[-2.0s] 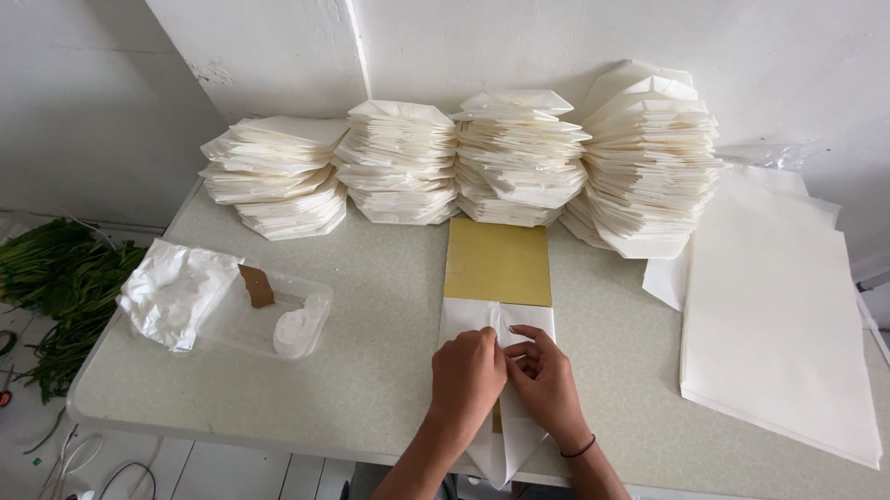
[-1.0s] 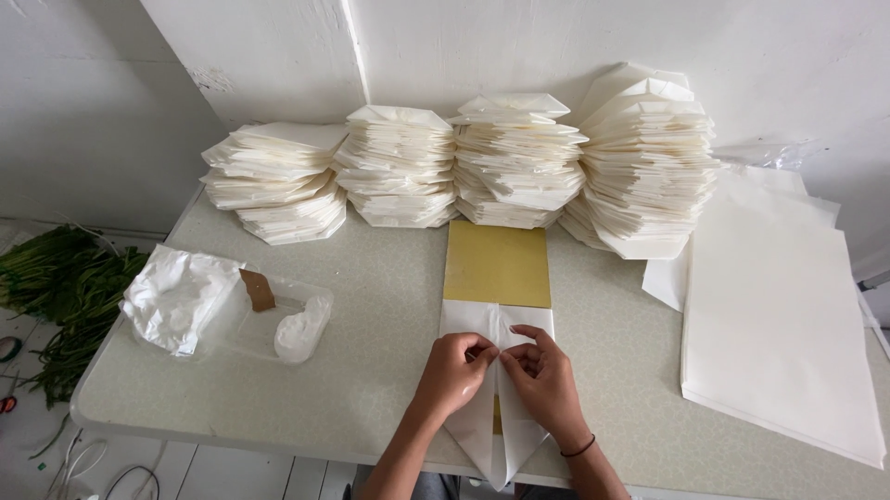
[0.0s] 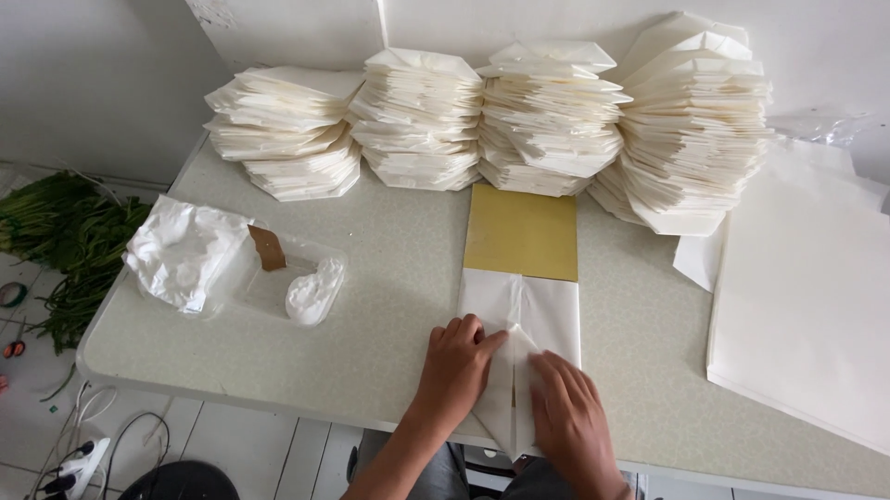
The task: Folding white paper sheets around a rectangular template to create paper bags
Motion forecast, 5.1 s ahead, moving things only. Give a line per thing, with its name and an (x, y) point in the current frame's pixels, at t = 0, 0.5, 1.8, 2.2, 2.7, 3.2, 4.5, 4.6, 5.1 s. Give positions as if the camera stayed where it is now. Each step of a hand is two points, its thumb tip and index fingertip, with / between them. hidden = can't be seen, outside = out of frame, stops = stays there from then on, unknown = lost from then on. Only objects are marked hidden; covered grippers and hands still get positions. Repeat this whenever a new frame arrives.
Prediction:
left hand: (483, 344)/(508, 329) (505, 364)/(508, 333) (494, 406)/(489, 350) (497, 466)/(508, 407) (521, 451)/(525, 443) (501, 359)/(502, 310) (492, 364)/(506, 358) (487, 368)/(506, 366) (495, 388)/(515, 379)
right hand: (536, 387)/(532, 357) (529, 449)/(555, 400) (519, 375)/(514, 323) (520, 372)/(516, 318) (519, 372)/(517, 318) (521, 373)/(545, 310) (543, 369)/(539, 343) (543, 373)/(536, 348) (539, 384)/(525, 354)

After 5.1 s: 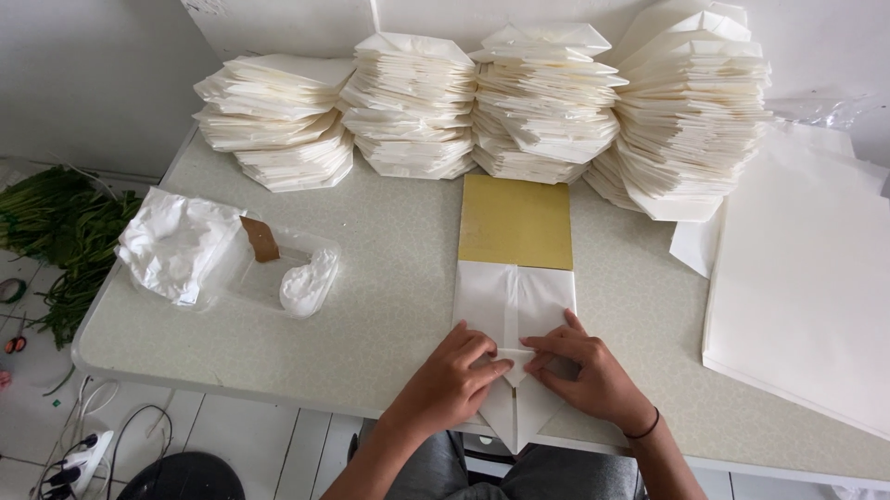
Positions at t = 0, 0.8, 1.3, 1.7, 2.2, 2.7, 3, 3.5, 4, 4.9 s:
left hand: (489, 376)/(508, 366) (477, 400)/(494, 369) (478, 401)/(495, 368) (483, 416)/(494, 370) (490, 433)/(503, 397) (491, 429)/(504, 400) (491, 430)/(502, 408) (502, 406)/(498, 406) (503, 396)/(498, 404) (494, 385)/(502, 350)
right hand: (533, 371)/(519, 341) (511, 424)/(504, 370) (511, 430)/(506, 382) (505, 451)/(506, 384) (530, 432)/(513, 394) (528, 445)/(512, 420) (523, 446)/(536, 407) (520, 413)/(553, 352) (513, 402)/(547, 341) (505, 385)/(500, 314)

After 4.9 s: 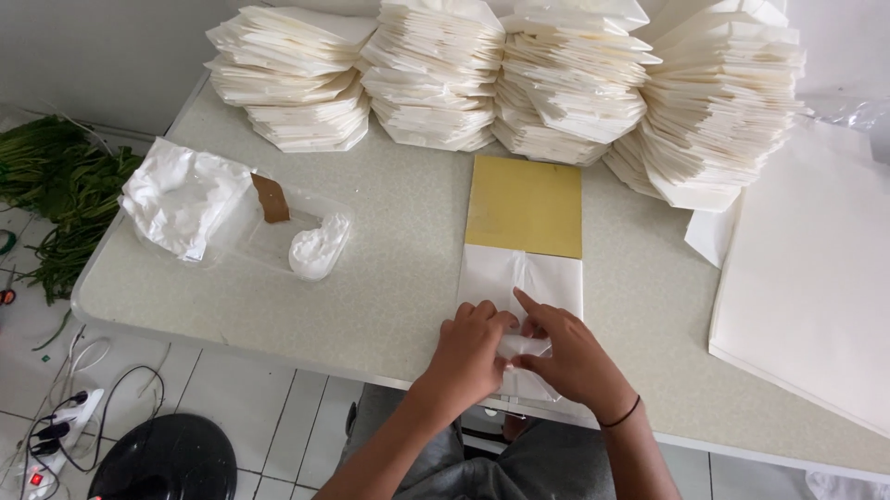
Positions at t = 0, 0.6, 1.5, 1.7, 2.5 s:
left hand: (504, 361)/(514, 327) (512, 374)/(515, 349) (505, 415)/(514, 363) (487, 420)/(499, 371) (459, 416)/(490, 386)
right hand: (515, 362)/(514, 292) (522, 368)/(527, 329) (494, 431)/(525, 372) (508, 438)/(537, 376) (552, 413)/(598, 361)

